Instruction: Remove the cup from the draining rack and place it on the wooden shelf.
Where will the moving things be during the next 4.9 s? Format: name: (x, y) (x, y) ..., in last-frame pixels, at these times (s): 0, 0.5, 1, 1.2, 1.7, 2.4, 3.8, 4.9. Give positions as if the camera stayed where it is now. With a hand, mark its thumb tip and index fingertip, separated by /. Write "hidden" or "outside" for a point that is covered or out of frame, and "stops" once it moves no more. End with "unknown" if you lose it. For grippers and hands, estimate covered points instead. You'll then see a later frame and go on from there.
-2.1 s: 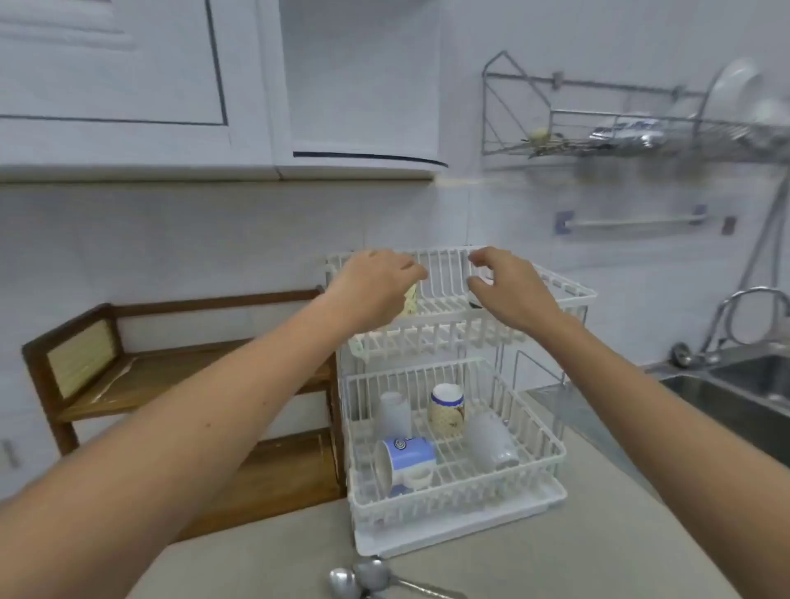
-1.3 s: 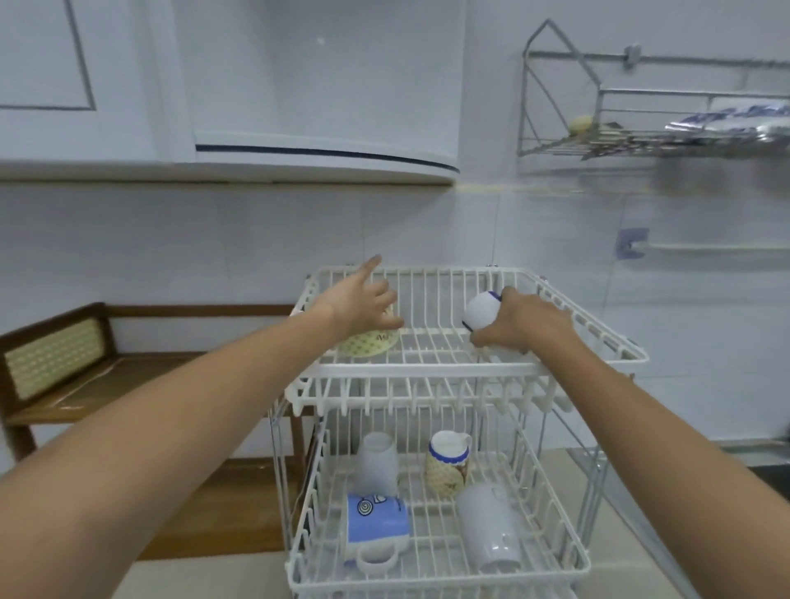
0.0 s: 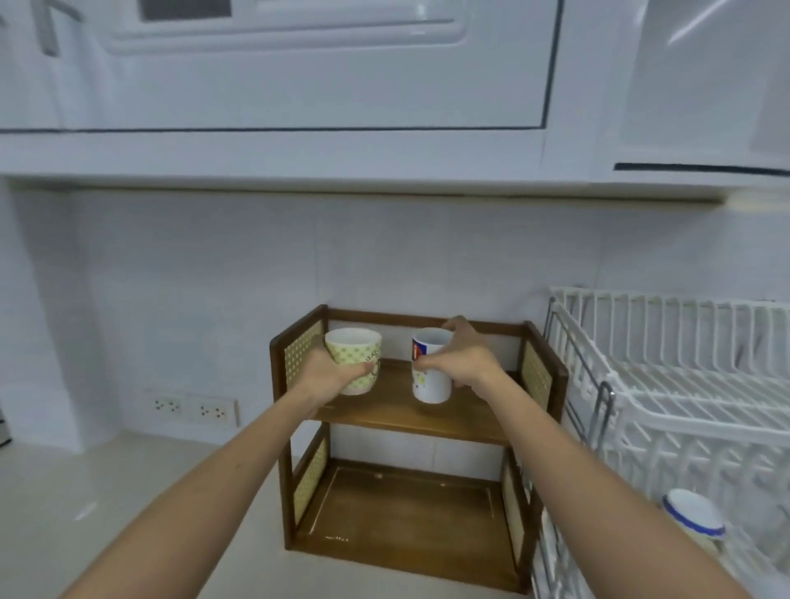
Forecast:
tall white mug with blue label: (432, 364) (416, 369) stops
blue and white cartoon mug: outside outside outside outside outside (637, 592) outside (342, 496)
white mug with yellow logo: outside outside outside outside outside outside outside (405, 504)
left hand: (373, 368)/(342, 343) (371, 374)/(341, 346) (365, 384)/(331, 347) (374, 416)/(348, 372) outside outside/(593, 540) outside/(457, 543) (362, 494)/(341, 465)
right hand: (414, 365)/(440, 328) (396, 369)/(421, 338) (403, 385)/(441, 338) (441, 434)/(467, 384) outside/(748, 582) outside outside (381, 509)/(427, 473)

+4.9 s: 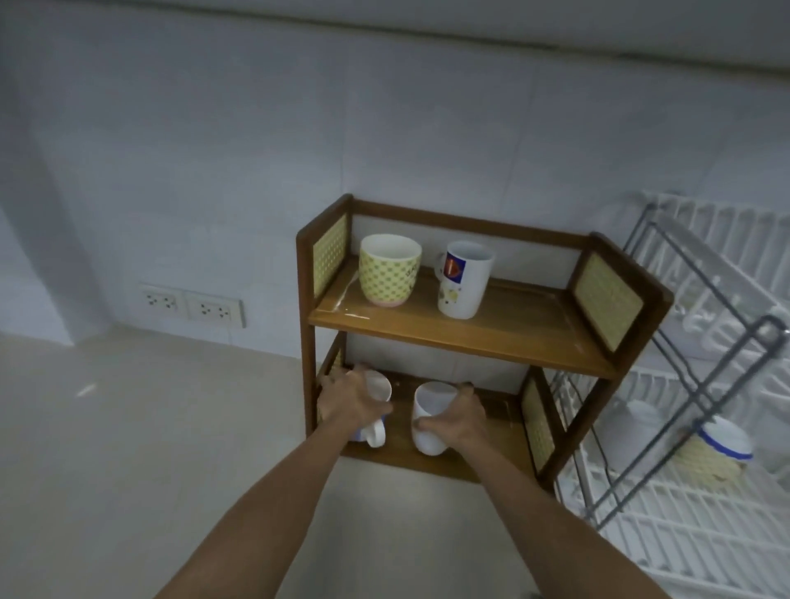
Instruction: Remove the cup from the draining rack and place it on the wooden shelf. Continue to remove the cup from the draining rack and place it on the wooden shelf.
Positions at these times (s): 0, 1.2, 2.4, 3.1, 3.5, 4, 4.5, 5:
white mug with yellow logo: (627, 433) (627, 433) (629, 429) (757, 481) (675, 562) (411, 487) (429, 484) (446, 432)
cream Eiffel Tower mug: (715, 452) (715, 452) (712, 438) outside outside (637, 512) (562, 309) (549, 296)
left hand: (391, 406)/(365, 375) (548, 506)/(566, 467) (628, 447)/(670, 430) outside/(716, 450) outside/(646, 521) (445, 518)/(393, 449) (455, 516)/(413, 447) (468, 460)/(432, 406)
right hand: (411, 421)/(455, 387) (598, 512)/(602, 487) (722, 465)/(677, 430) (780, 482)/outside outside (599, 549)/(622, 459) (523, 300)/(594, 293) (534, 305)/(587, 288)

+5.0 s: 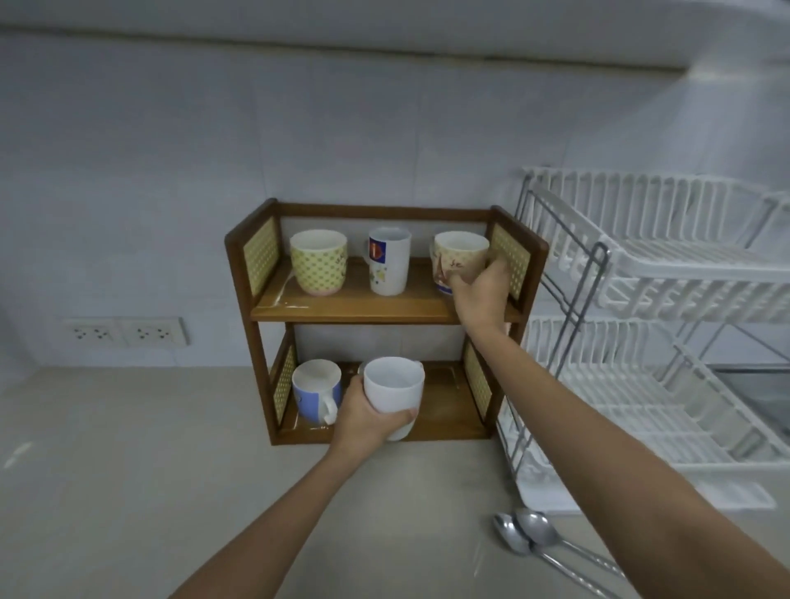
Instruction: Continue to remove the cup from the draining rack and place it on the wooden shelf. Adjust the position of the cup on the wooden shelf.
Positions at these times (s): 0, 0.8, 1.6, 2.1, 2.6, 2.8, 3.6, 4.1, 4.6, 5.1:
green patterned anchor mug: (318, 261) (318, 261) (318, 261) (320, 263) (310, 266) (310, 265) (305, 264) (299, 247) (299, 247) (307, 266)
white mug with yellow logo: (394, 394) (448, 395) (447, 384) stops
left hand: (415, 414)/(379, 375) (470, 412)/(431, 381) (456, 415)/(445, 388) (355, 223)/(331, 210) (326, 255)/(316, 216) (340, 242)/(310, 225) (353, 237)/(340, 202) (404, 243)/(382, 221) (395, 241)/(385, 214) (326, 256)/(311, 218)
right hand: (450, 272)/(489, 251) (430, 536)/(461, 455) (436, 519)/(459, 456) (380, 240)/(382, 232) (380, 254)/(375, 224) (358, 247)/(381, 226) (418, 238)/(415, 206) (419, 234)/(458, 230) (443, 265)/(453, 225) (392, 241)/(401, 205)

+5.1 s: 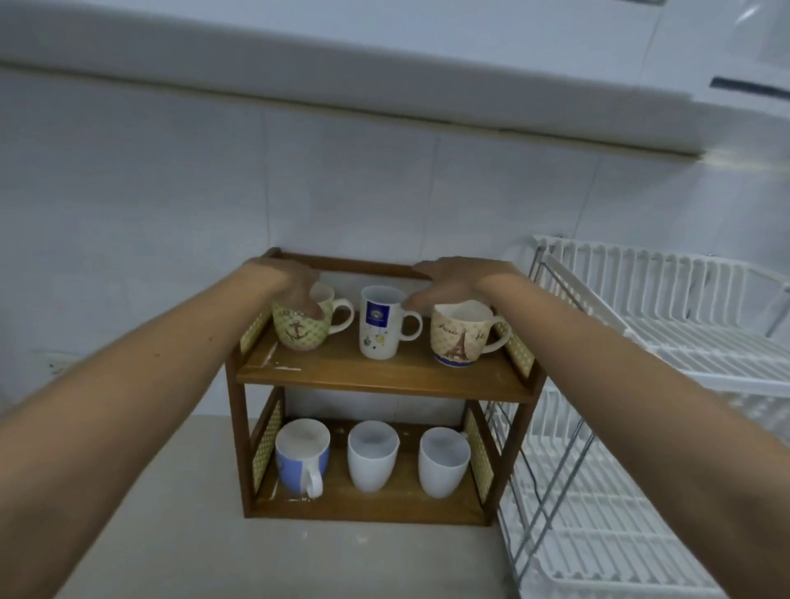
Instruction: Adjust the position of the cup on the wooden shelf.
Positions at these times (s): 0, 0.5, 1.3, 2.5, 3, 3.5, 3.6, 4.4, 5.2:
left hand: (325, 314)/(313, 271) (331, 317)/(330, 275) (293, 458)/(312, 425) (302, 471)/(326, 431) (298, 466)/(329, 419) (315, 465)/(326, 417) (314, 465)/(325, 417) (376, 459)/(387, 412) (385, 461)/(382, 408)
right hand: (396, 305)/(408, 265) (368, 316)/(374, 270) (372, 471)/(357, 418) (386, 461)/(356, 428) (386, 464)/(355, 424) (380, 462)/(349, 420) (376, 464)/(349, 420) (437, 467)/(416, 444) (444, 473)/(417, 430)

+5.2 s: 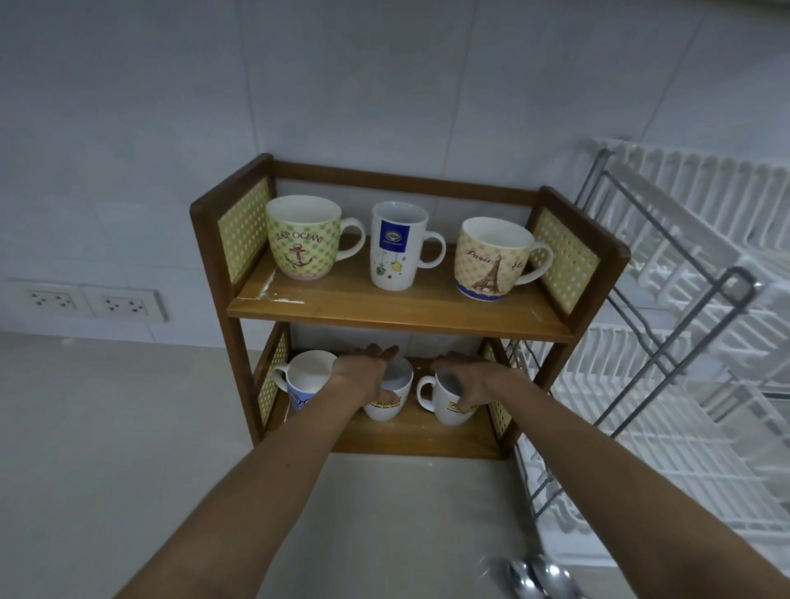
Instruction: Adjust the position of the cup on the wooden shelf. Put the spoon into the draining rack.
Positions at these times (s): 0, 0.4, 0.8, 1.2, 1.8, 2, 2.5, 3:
metal spoon: (526, 582) (526, 582) (526, 582) (480, 567) (432, 575) (479, 466) (487, 409) (486, 425)
metal spoon: (558, 580) (558, 580) (558, 580) (535, 554) (566, 527) (591, 422) (546, 417) (537, 426)
left hand: (399, 398)/(395, 343) (420, 438)/(417, 387) outside/(581, 591) outside outside (699, 592)/(704, 591) (600, 445)/(613, 451) (594, 451)/(603, 457)
right hand: (461, 410)/(432, 366) (460, 439)/(447, 392) outside outside outside (720, 507)/(718, 495) (628, 452)/(631, 450) (616, 454)/(608, 439)

